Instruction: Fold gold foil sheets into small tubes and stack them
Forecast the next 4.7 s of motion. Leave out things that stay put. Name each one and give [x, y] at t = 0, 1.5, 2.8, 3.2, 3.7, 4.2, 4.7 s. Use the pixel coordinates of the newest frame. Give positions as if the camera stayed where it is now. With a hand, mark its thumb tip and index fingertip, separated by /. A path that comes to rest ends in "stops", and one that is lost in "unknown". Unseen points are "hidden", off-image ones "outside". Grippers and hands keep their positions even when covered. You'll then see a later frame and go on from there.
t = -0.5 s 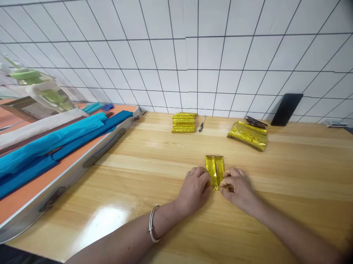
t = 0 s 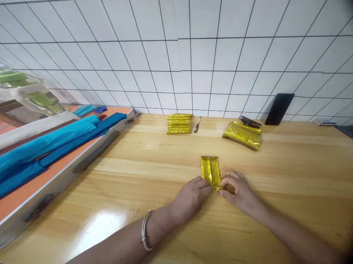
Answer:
folded gold foil sheet: [211, 172] [210, 172] [210, 171] [210, 172] [211, 172] [211, 172] [204, 178]
left hand: [208, 193]/[217, 194] [207, 206]/[217, 193] [203, 209]/[211, 192] [208, 208]/[214, 194] [208, 209]/[214, 192] [202, 203]/[212, 194] [218, 232]/[223, 203]
right hand: [222, 191]/[222, 188] [226, 207]/[217, 187] [223, 211]/[212, 189] [224, 206]/[216, 190] [228, 200]/[219, 190] [234, 197]/[224, 189] [224, 209]/[217, 189]

